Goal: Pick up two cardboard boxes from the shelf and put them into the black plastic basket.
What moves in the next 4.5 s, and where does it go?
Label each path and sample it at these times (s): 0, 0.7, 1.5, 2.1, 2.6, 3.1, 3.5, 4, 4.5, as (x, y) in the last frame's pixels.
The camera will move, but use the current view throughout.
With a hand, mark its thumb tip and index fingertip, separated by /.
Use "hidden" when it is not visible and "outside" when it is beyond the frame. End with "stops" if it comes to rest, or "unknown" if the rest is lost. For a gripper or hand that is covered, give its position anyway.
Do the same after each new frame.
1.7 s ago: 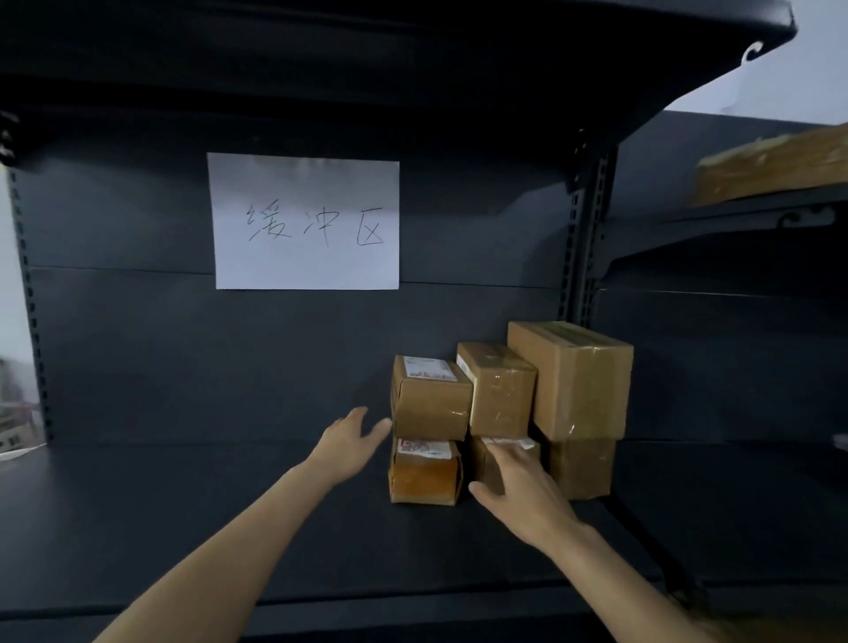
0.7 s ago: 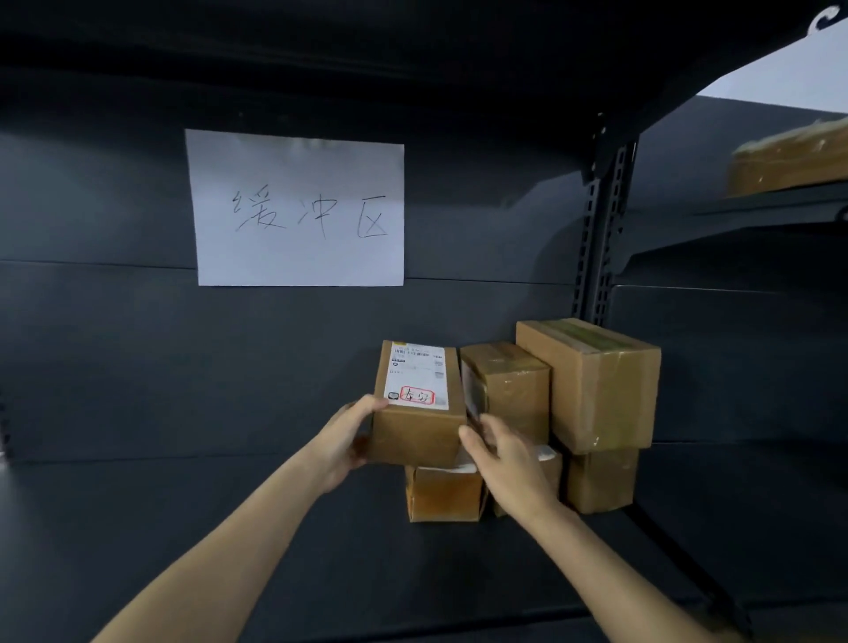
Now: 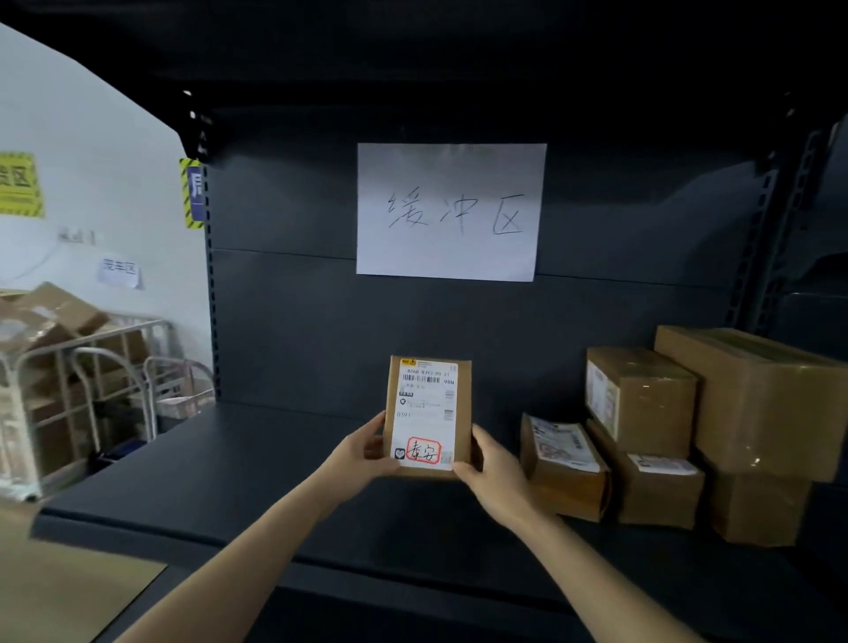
cardboard box with white label and yellow logo: (428, 416) (387, 428) (387, 428) (387, 428) (387, 428) (387, 428) (387, 428) (396, 427) (396, 422)
orange-brown cardboard box with blue logo label: (563, 465) (563, 465) (563, 465) (567, 448) (546, 462) (486, 447) (472, 440) (470, 440) (485, 433)
left hand: (404, 466)/(402, 409) (378, 477)/(344, 440) (536, 454)/(505, 439) (545, 483)/(538, 449) (456, 509)/(443, 454) (351, 492)/(338, 455) (353, 482)/(341, 425) (371, 478)/(366, 432) (375, 484)/(367, 427)
right hand: (452, 462)/(454, 419) (440, 473)/(456, 420) (624, 477)/(634, 443) (585, 484)/(585, 464) (562, 506)/(569, 473) (502, 485)/(508, 455) (485, 477)/(492, 445) (481, 481)/(491, 448) (496, 475)/(500, 438)

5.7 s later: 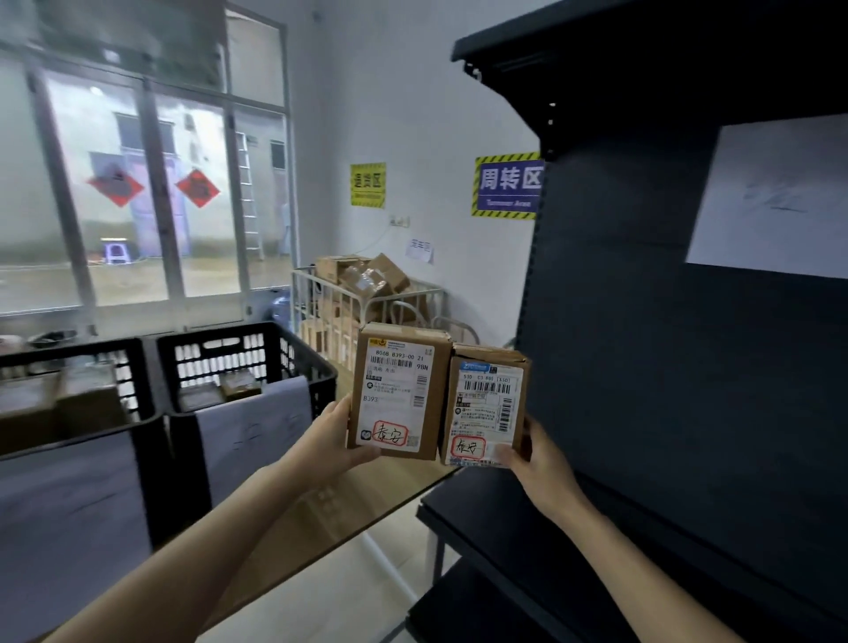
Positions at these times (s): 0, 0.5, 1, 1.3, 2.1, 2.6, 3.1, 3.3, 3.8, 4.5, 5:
cardboard box with white label and yellow logo: (398, 391) (171, 373) outside outside outside outside outside outside outside outside outside
orange-brown cardboard box with blue logo label: (485, 406) (275, 377) (86, 366) (53, 343) (62, 389) (60, 412) (73, 423) (73, 425) (67, 416) stops
left hand: (379, 449)/(378, 400) (167, 430)/(170, 385) outside outside outside outside outside outside outside outside (13, 440)/outside
right hand: (494, 448)/(498, 421) (287, 408)/(300, 382) (113, 395)/(115, 372) (81, 371)/(82, 353) (83, 403)/(88, 404) (92, 431)/(84, 436) (97, 429)/(104, 441) (90, 430)/(103, 438) (64, 449)/(67, 426) (66, 442)/(66, 412) (78, 411)/(89, 391)

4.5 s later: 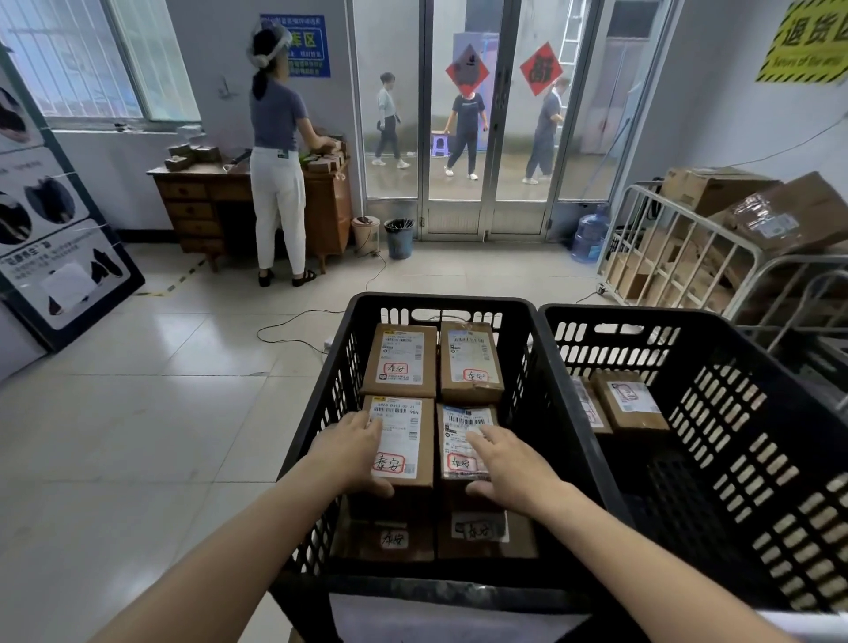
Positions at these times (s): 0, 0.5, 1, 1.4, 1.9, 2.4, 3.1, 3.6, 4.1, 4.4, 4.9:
left hand: (396, 489)/(381, 412) (421, 484)/(404, 403) (502, 507)/(496, 413) (688, 604)/(679, 475) outside unknown
right hand: (463, 483)/(462, 424) (496, 471)/(504, 424) (589, 514)/(609, 458) outside unknown

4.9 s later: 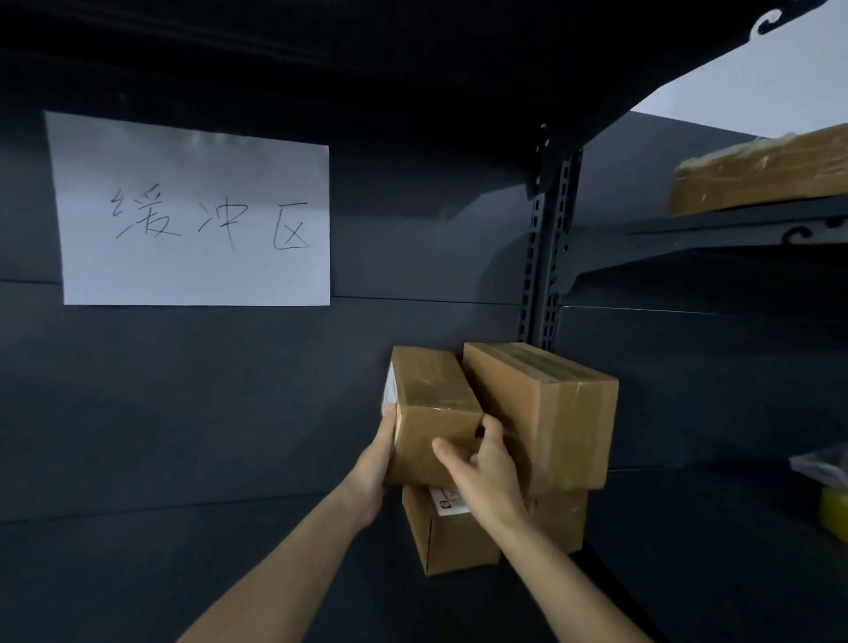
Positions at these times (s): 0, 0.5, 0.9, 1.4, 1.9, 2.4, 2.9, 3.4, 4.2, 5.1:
cardboard box with green-edged label: (432, 415) (280, 452) (246, 485) (240, 506) (235, 508) (235, 508) (235, 508) (235, 508) (235, 508) (244, 504)
cardboard box with pen-marked label: (450, 533) (450, 533) (450, 533) (450, 533) (450, 533) (450, 533) (452, 510) (432, 483) (408, 516) (348, 499)
left hand: (399, 401)/(430, 423) (270, 488)/(226, 449) (188, 528)/(184, 487) (190, 573)/(190, 528) (198, 602)/(156, 533) (344, 581)/(325, 520) (426, 500)/(406, 491) (408, 540)/(398, 486) (308, 604)/(305, 538) (207, 586)/(191, 514)
right hand: (429, 440)/(460, 412) (306, 488)/(329, 449) (268, 522)/(272, 484) (270, 553)/(290, 495) (303, 556)/(329, 482) (436, 542)/(460, 476) (480, 527)/(492, 504) (452, 535)/(458, 495) (418, 582)/(432, 516) (354, 559)/(372, 500)

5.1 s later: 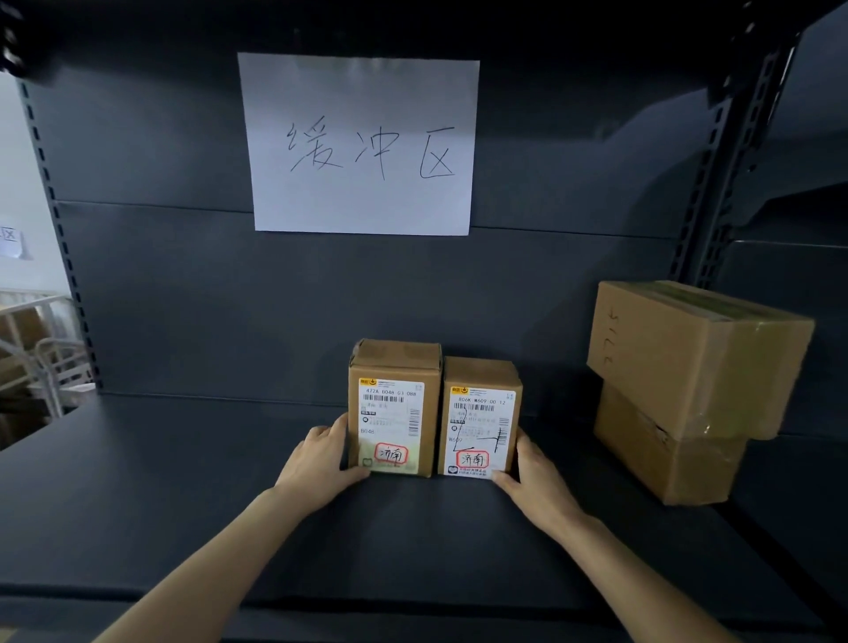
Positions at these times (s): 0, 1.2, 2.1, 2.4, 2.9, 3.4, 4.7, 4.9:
cardboard box with green-edged label: (395, 408) (296, 429) outside hidden hidden hidden outside outside
cardboard box with pen-marked label: (480, 418) (400, 425) outside outside hidden hidden outside outside
left hand: (370, 466)/(353, 410) (272, 508)/(254, 445) outside unknown
right hand: (488, 469)/(502, 421) (407, 477)/(409, 435) outside outside unknown

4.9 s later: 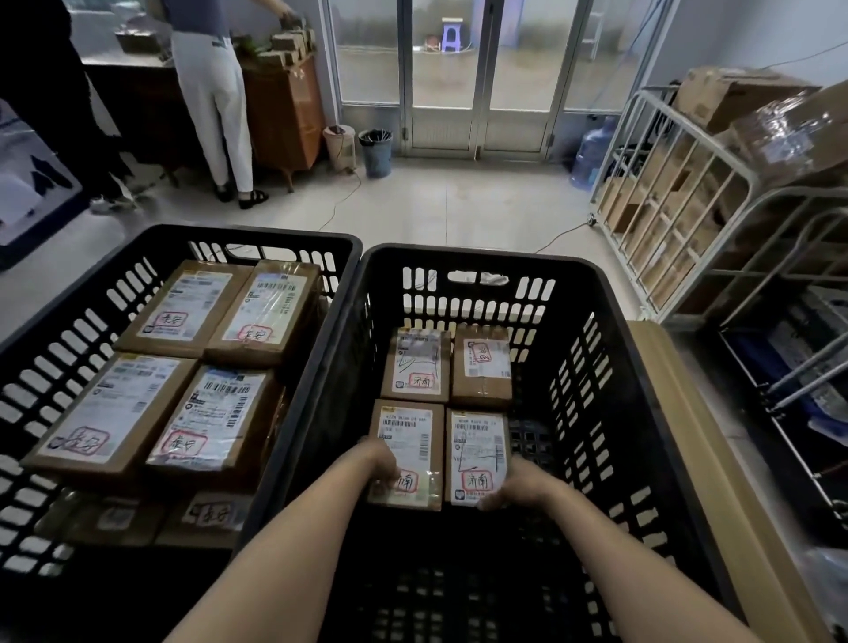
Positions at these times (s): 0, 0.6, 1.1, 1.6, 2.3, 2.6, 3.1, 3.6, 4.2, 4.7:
left hand: (395, 474)/(384, 453) (394, 488)/(405, 415) (402, 494)/(405, 417) (421, 490)/(423, 426) (463, 641)/(496, 522) outside unknown
right hand: (486, 516)/(474, 482) (465, 485)/(466, 432) (462, 484)/(471, 439) (482, 489)/(493, 440) outside/(616, 593) outside unknown

